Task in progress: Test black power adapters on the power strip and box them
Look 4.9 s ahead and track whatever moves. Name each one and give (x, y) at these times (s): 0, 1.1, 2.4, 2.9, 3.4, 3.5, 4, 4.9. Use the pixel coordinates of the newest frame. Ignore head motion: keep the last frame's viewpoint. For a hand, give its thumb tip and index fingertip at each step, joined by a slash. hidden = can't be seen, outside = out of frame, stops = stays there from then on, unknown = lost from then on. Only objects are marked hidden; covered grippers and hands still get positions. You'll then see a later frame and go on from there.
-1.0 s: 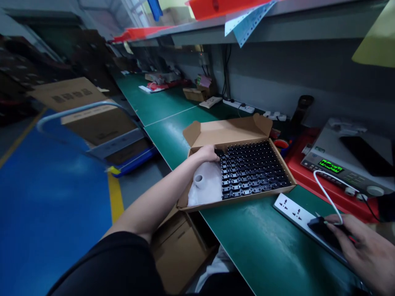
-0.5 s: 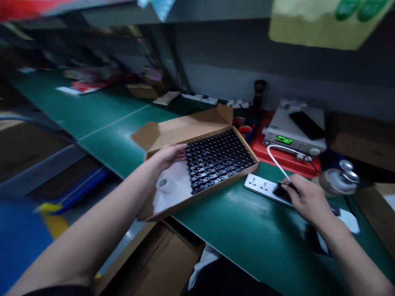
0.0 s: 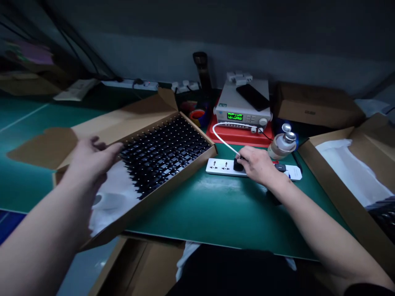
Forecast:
white test cable: (221, 140) (222, 137) (221, 136) (222, 137) (221, 135) (220, 136) (271, 95) (247, 127)
pair of black power adapters: (273, 197) hidden hidden hidden (220, 162) stops
right hand: (240, 160)/(238, 161) (240, 159)/(238, 161) (240, 158)/(238, 161) (240, 158)/(238, 161) (240, 158)/(238, 161) (240, 158)/(238, 161) (262, 149)/(262, 148) (250, 162)/(256, 164)

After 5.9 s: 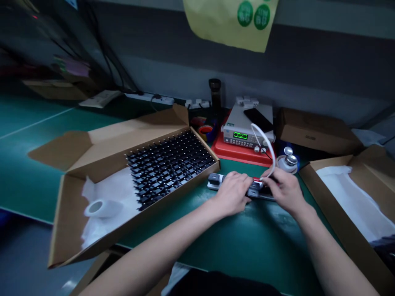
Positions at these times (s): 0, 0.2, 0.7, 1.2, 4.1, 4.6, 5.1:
white test cable: (267, 140) (292, 126) (251, 145) (251, 145) (279, 138) (278, 149) (267, 146)
pair of black power adapters: (252, 192) (256, 192) (253, 190) (250, 188) (126, 211) (128, 210) (130, 208)
left hand: (250, 199)/(253, 186) (250, 199)/(253, 185) (251, 198)/(252, 186) (252, 197)/(251, 185) (131, 217)/(138, 199) unknown
right hand: (266, 178)/(264, 180) (278, 178)/(278, 178) (254, 180)/(256, 185) (254, 177)/(256, 182) (280, 182)/(279, 184) (285, 185)/(285, 188) (270, 184)/(271, 187)

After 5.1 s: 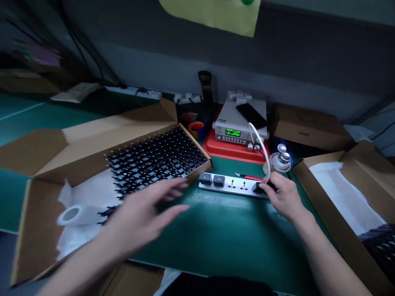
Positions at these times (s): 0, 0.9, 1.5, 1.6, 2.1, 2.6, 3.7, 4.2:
white test cable: (261, 143) (251, 153) (263, 157) (266, 158) (266, 155) (278, 112) (210, 132) (210, 132)
pair of black power adapters: (260, 187) (261, 188) (267, 189) (267, 190) (270, 193) (267, 198) (94, 200) (92, 203)
right hand: (264, 184)/(265, 187) (264, 185)/(264, 190) (277, 188)/(278, 191) (278, 188)/(278, 190) (277, 187)/(277, 189) (263, 171)/(265, 168) (241, 203)/(243, 187) (236, 217)/(236, 205)

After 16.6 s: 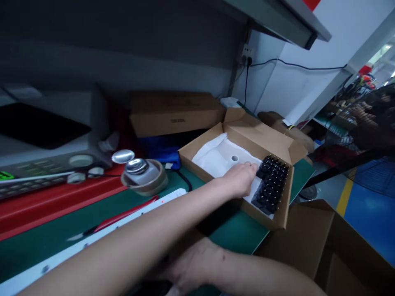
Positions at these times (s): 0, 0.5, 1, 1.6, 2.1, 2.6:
row of black power adapters: hidden hidden hidden hidden (110, 289) outside
stack of black power adapters: (263, 169) (264, 167) (265, 168) (169, 245) outside outside
left hand: (246, 187)/(255, 174) (260, 176)/(270, 156) (261, 175)/(270, 159) (165, 281)/(162, 204) outside outside
right hand: outside/(134, 275) (153, 288)/(146, 260) (150, 295)/(143, 267) unknown

